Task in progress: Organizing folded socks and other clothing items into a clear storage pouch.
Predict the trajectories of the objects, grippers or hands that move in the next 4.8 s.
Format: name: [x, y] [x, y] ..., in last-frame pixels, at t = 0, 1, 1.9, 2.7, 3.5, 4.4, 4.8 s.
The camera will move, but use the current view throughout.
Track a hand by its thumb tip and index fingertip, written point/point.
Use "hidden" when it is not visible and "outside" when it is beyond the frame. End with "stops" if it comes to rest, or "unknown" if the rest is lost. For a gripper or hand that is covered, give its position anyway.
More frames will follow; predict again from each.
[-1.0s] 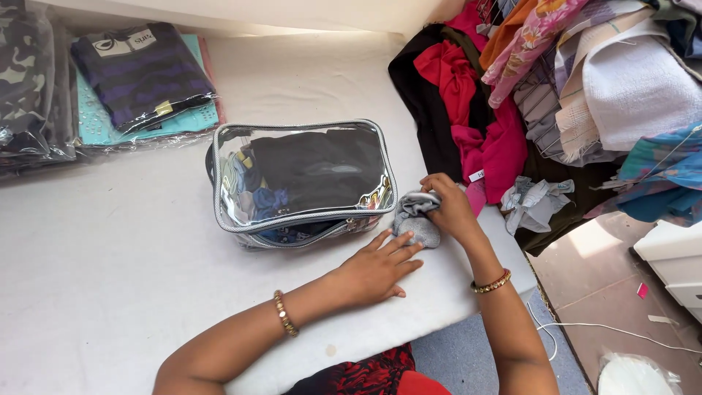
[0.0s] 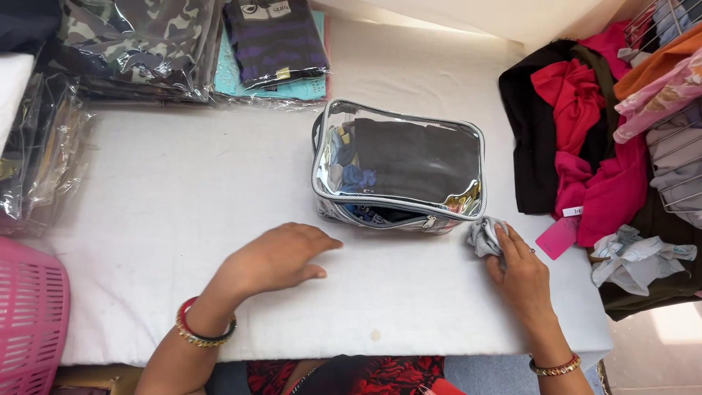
clear zippered storage pouch: [398, 167] [394, 166] [386, 168] [388, 155] [383, 151] [389, 159] [394, 172]
rolled grey socks: [486, 237] [326, 191] [328, 151] stops
left hand: [323, 278]/[337, 243] [348, 122]/[336, 146] [321, 168]/[308, 188] [427, 225]/[417, 208] [425, 216]/[427, 202] [293, 165]/[292, 156] [295, 202]/[290, 205]
right hand: [494, 255]/[499, 227] [357, 190]/[333, 175] [366, 241]/[331, 215] [435, 208]/[437, 197] [438, 198]/[436, 194] [443, 209]/[440, 202] [332, 210]/[328, 198]

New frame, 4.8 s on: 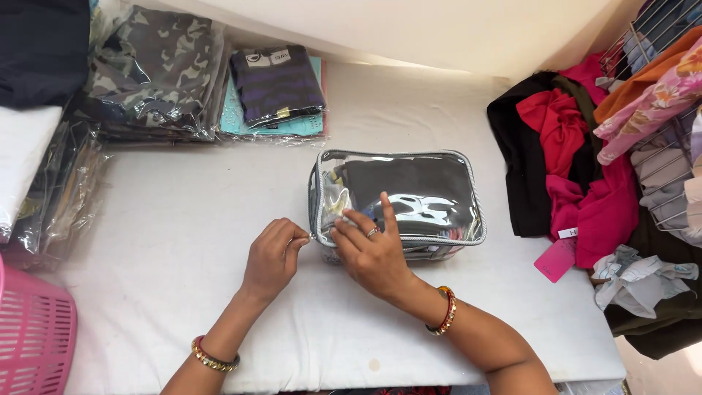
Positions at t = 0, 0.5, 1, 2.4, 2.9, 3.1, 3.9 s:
clear zippered storage pouch: [396, 204] [396, 196] [403, 190] [396, 209] [398, 207] stops
left hand: [304, 236]/[300, 239] [315, 153]/[309, 154] [324, 134]/[324, 141] [308, 175]/[334, 167] [312, 174]/[347, 176] [328, 172]/[310, 130] [307, 190]/[310, 163]
right hand: [339, 242]/[335, 231] [354, 257]/[353, 256] [471, 183]/[474, 153] [493, 203]/[458, 195] [488, 201]/[451, 196] [510, 211]/[511, 156] [512, 230]/[494, 193]

